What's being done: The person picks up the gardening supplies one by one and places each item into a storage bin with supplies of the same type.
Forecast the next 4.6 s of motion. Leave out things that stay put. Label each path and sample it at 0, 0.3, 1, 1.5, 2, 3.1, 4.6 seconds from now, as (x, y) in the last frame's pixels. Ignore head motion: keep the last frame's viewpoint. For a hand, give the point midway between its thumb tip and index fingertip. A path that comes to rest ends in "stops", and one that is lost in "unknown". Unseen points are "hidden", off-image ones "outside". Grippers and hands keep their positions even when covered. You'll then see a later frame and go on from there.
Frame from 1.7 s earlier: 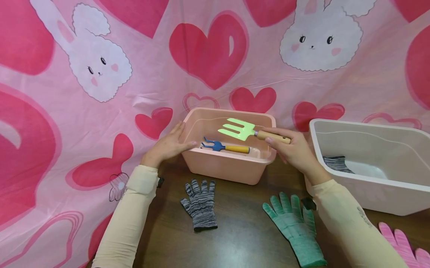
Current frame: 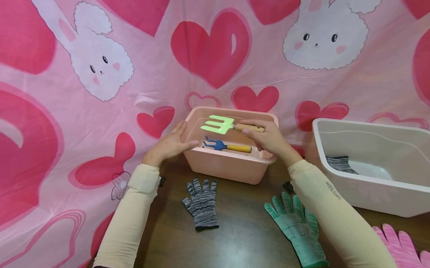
green garden fork with wooden handle: (232, 126) (227, 123) (223, 122) (221, 125) (220, 127) hidden hidden
right hand: (240, 127) (234, 123) (231, 121) (229, 123) (226, 125) (233, 126) (268, 159)

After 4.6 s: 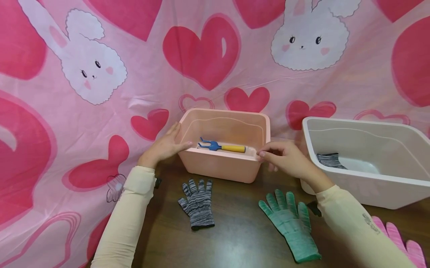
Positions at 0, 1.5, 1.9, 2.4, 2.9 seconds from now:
right hand: (259, 157) (292, 188) (302, 193) (322, 200) (346, 205)

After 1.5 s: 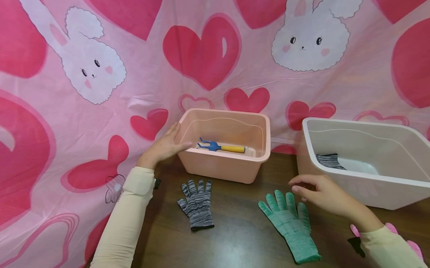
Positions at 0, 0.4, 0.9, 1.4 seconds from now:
right hand: (292, 189) (302, 194) (323, 201) (346, 205)

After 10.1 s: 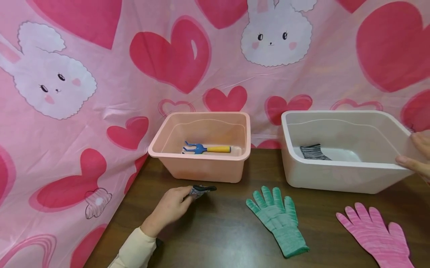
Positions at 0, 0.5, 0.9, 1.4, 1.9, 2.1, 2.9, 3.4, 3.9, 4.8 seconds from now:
gray and black knit glove: hidden (202, 189) (207, 185) (215, 178) (225, 173) (229, 170) (252, 151) (265, 141) (281, 142) (278, 140)

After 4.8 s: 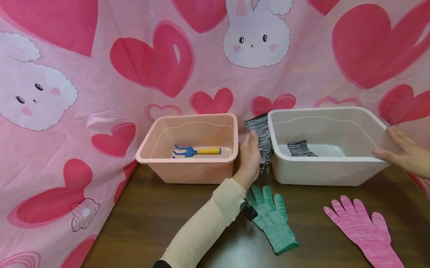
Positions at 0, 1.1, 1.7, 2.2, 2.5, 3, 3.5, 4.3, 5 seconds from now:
gray and black knit glove: (262, 140) (300, 93) (309, 98) (310, 98) (304, 150) stops
left hand: (257, 129) (291, 89) (306, 87) (309, 85) (339, 99) (323, 115) (314, 151) (289, 215) (283, 230)

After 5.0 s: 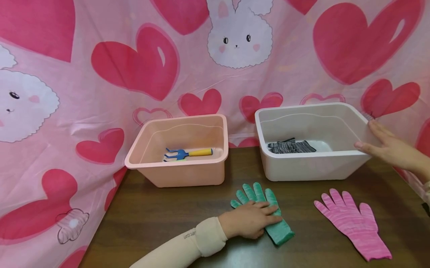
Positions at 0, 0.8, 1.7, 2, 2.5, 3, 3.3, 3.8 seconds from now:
green knit glove: (265, 212) (267, 209) (272, 203) (278, 202) (281, 195) (284, 186) (284, 180) (286, 166)
left hand: (275, 227) (279, 222) (281, 207) (283, 203) (288, 195) (292, 183) (295, 174) (294, 158)

